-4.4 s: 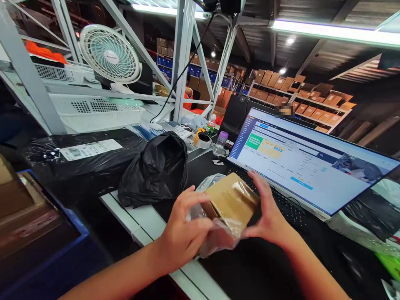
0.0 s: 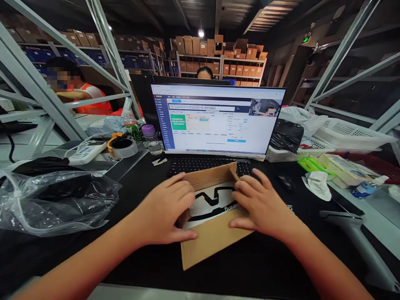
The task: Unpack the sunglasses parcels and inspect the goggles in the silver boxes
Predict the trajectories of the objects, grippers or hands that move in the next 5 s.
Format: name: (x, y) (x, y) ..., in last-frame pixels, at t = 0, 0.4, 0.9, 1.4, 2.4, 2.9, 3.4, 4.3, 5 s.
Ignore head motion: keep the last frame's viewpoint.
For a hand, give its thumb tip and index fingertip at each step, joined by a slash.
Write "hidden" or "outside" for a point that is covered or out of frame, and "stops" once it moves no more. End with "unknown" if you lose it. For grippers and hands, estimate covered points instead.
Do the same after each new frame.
brown cardboard box: (212, 212) (212, 212) (213, 204) (189, 253) (200, 224) (180, 223) (188, 183) (106, 219) (115, 186)
silver box sleeve with goggles print: (211, 205) (212, 204) (212, 203) (185, 253) hidden hidden (202, 240) (197, 232) (225, 196)
left hand: (197, 239)/(194, 209) (185, 247)/(167, 204) (199, 237)/(175, 192) outside/(152, 213) outside/(164, 204) (148, 241)/(171, 184) (126, 196)/(146, 135) outside/(3, 296) (124, 210)/(70, 209)
right hand: (231, 224)/(231, 199) (236, 229)/(236, 180) (238, 218)/(234, 189) outside/(200, 268) (216, 261)/(215, 195) (232, 257)/(216, 204) (240, 248)/(226, 194) (219, 248)/(197, 211) (235, 228)/(245, 171)

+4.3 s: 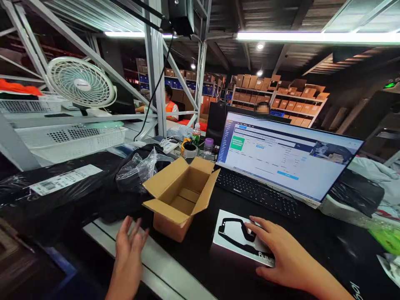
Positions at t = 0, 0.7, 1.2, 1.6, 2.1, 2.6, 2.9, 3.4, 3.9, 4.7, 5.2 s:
brown cardboard box: (181, 197) (188, 177) (190, 174) stops
silver box sleeve with goggles print: (242, 246) (279, 223) (270, 271) (246, 216) (246, 224) (240, 214) (243, 217) (240, 215) (237, 208) (242, 214) (240, 215)
left hand: (143, 231)/(129, 217) (188, 197)/(165, 181) (250, 273)/(255, 218) (229, 222)/(243, 229) (230, 225)/(230, 197) (227, 217)/(223, 188) (230, 219)/(226, 194) (229, 215)/(225, 192) (220, 203)/(220, 187) (226, 215)/(223, 190) (229, 219)/(224, 192)
right hand: (262, 275)/(246, 225) (292, 259)/(304, 208) (274, 280)/(282, 217) (295, 234)/(271, 212) (274, 270)/(277, 208) (319, 242)/(322, 240) (306, 221)/(310, 219) (303, 223)/(306, 218) (306, 226)/(307, 225) (293, 220)/(288, 224) (276, 222)/(280, 239)

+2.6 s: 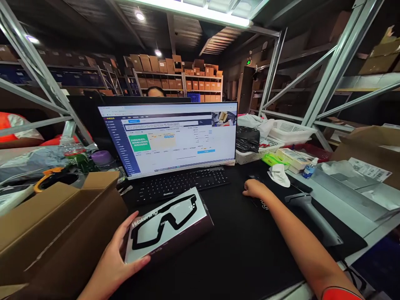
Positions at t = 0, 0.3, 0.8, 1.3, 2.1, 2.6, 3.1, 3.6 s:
silver box sleeve with goggles print: (169, 227) (170, 230) (166, 230) (158, 228) (166, 230) (166, 230) (168, 231) (147, 243)
silver inner box tray: hidden hidden hidden hidden hidden (204, 215) (217, 210) (225, 213)
left hand: (148, 249)/(136, 213) (146, 255)/(142, 218) (144, 250)/(140, 217) (113, 255)/(130, 215) (129, 262)/(135, 218) (146, 254)/(138, 218) (144, 258)/(143, 219) (114, 273)/(117, 225)
right hand: (242, 191)/(243, 188) (231, 181)/(234, 177) (230, 184)/(231, 178) (232, 185)/(233, 184) (212, 198)/(212, 202) (201, 211)/(210, 222) (229, 206)/(237, 215) (242, 206)/(247, 216)

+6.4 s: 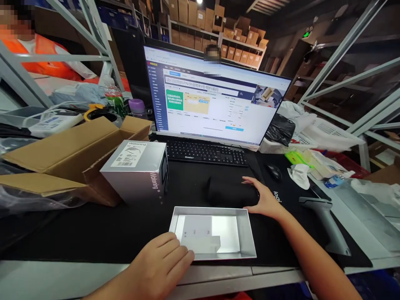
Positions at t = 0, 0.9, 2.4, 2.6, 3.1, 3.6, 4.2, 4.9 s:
silver inner box tray: (212, 233) (217, 163) stops
black zippered glasses case: (231, 192) (236, 210) (209, 179) (208, 177) (231, 174) (241, 190) (243, 204) (208, 219)
left hand: (185, 257)/(196, 258) (220, 244)/(217, 179) (213, 177)/(206, 160) (214, 176)/(204, 164) (235, 200)/(210, 164) (222, 215)/(223, 173) (228, 228)/(230, 186) (208, 229)/(209, 207)
right hand: (245, 204)/(244, 177) (257, 191)/(244, 190) (211, 218)/(216, 229) (221, 222)/(236, 237) (254, 188)/(253, 209) (263, 174)/(264, 192) (243, 161)/(243, 173) (215, 212)/(213, 187)

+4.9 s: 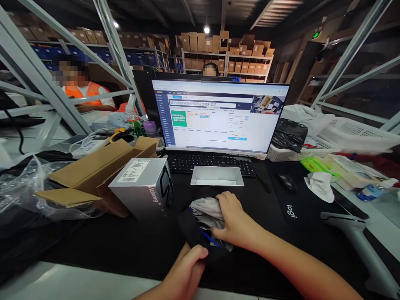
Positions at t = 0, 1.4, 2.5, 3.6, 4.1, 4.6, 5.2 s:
black zippered glasses case: (201, 235) (207, 216) stops
grey drawstring pouch: (208, 215) (249, 183) (209, 197) (208, 181) (225, 211) (216, 197) (209, 180)
left hand: (204, 246)/(209, 221) (222, 228)/(219, 198) (212, 215)/(211, 197) (211, 196)/(200, 165) (220, 224)/(225, 191) (206, 198)/(203, 183) (194, 188)/(193, 168)
right hand: (214, 227)/(213, 200) (256, 172)/(253, 163) (222, 195)/(212, 199) (230, 181)/(213, 183) (232, 190)/(239, 211) (268, 202)/(241, 197) (235, 202)/(237, 210)

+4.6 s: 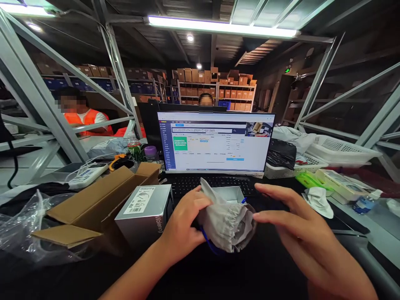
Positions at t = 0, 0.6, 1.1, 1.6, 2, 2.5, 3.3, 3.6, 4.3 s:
grey drawstring pouch: (226, 222) (217, 204) (218, 216) (225, 186) (229, 184) (226, 217) (234, 227) (227, 212) (231, 222)
white-framed sunglasses: hidden hidden hidden hidden (262, 177) (303, 184) (252, 188) (246, 192) (231, 195)
left hand: (216, 223)/(213, 207) (202, 213)/(202, 193) (217, 222)/(210, 196) (190, 181)/(208, 188) (207, 192)/(200, 199) (203, 207)/(206, 206) (220, 236)/(216, 220) (218, 221)/(213, 213) (218, 216)/(221, 202)
right hand: (276, 222)/(252, 219) (245, 226)/(247, 234) (234, 209)/(226, 212) (243, 187)/(239, 178) (255, 178)/(250, 175) (306, 159)/(305, 165) (264, 164)/(263, 167) (255, 168)/(254, 171) (239, 180)/(234, 182)

